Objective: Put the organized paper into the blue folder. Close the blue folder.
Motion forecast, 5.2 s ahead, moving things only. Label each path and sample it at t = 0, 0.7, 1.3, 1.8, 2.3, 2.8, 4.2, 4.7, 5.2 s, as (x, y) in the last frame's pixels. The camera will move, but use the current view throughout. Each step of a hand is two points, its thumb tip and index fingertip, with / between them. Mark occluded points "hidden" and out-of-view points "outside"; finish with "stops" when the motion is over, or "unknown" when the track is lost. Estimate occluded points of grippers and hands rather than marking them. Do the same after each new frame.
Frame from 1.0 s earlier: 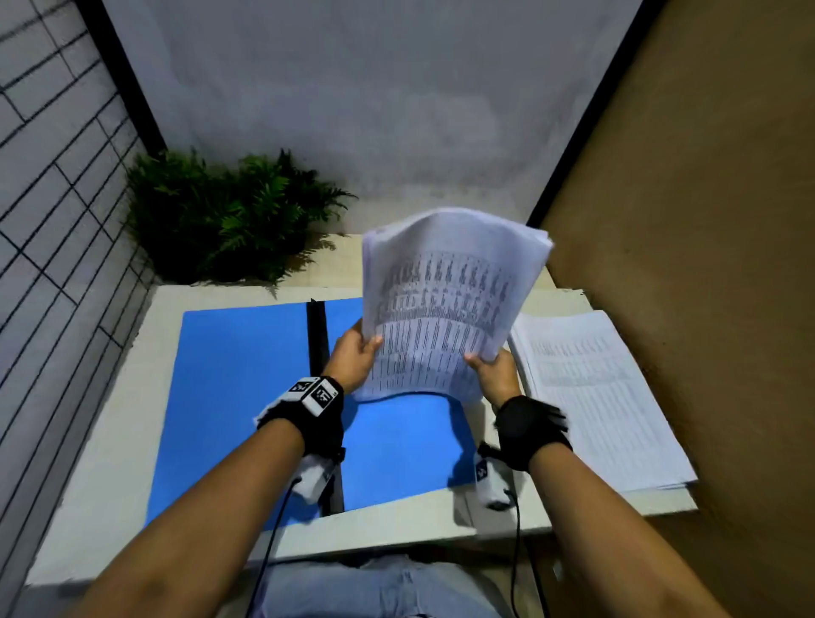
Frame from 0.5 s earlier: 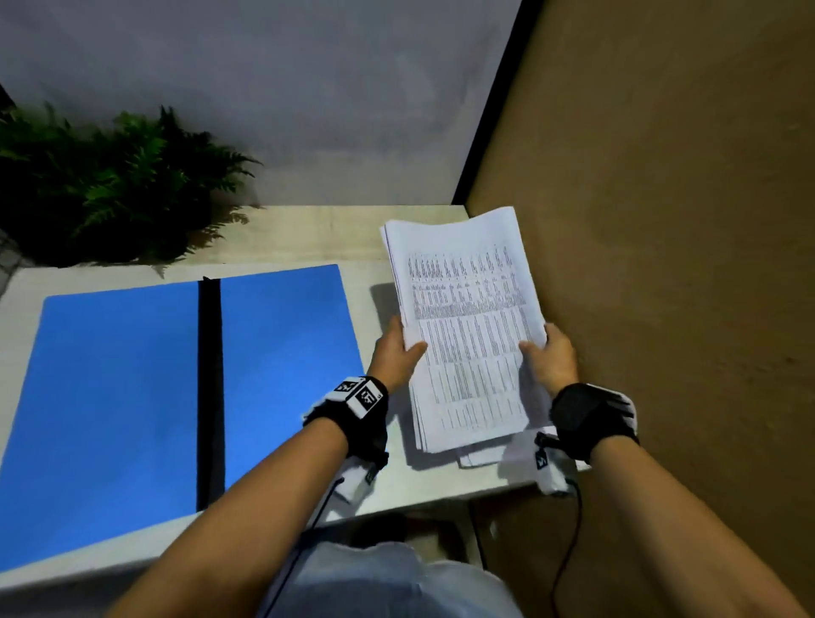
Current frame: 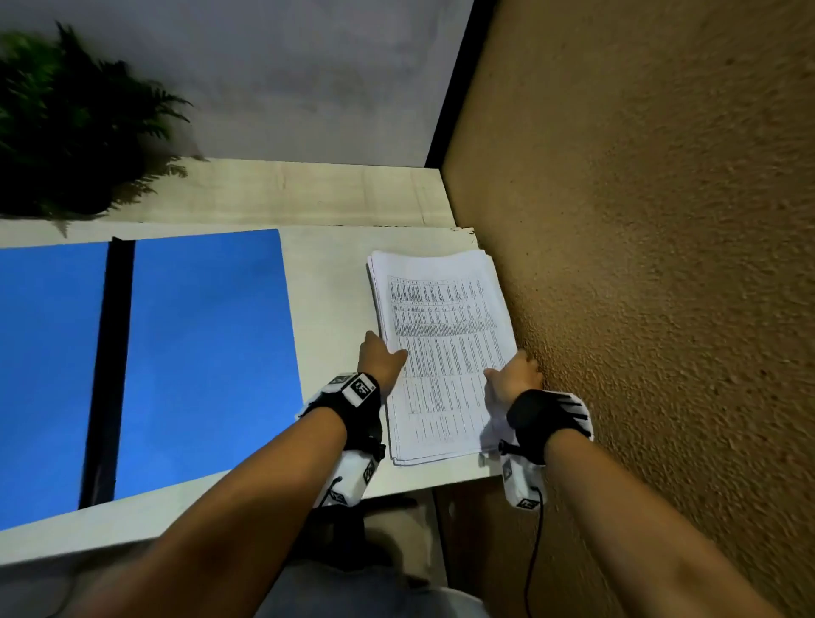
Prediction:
stack of printed papers: (442, 350) (407, 211) (203, 264) (127, 279) (114, 289) (178, 279) (210, 334) hidden hidden
blue folder with black spine: (127, 363) (127, 363) (127, 363) (127, 363) (127, 363) (127, 363) (5, 367) (212, 356) (215, 350)
left hand: (405, 349)/(375, 335) (335, 279)/(321, 247) (103, 236)/(60, 194) outside/(17, 185) outside/(14, 201) (125, 316)/(117, 293) outside (128, 389)/(81, 367) (136, 379)/(68, 359)
right hand: (487, 369)/(519, 356) (433, 294)/(438, 270) (277, 263)/(290, 217) (212, 231)/(230, 178) (178, 243)/(208, 199) (231, 321)/(231, 306) (247, 343)/(286, 317) (255, 358)/(249, 354) (261, 328)/(265, 346)

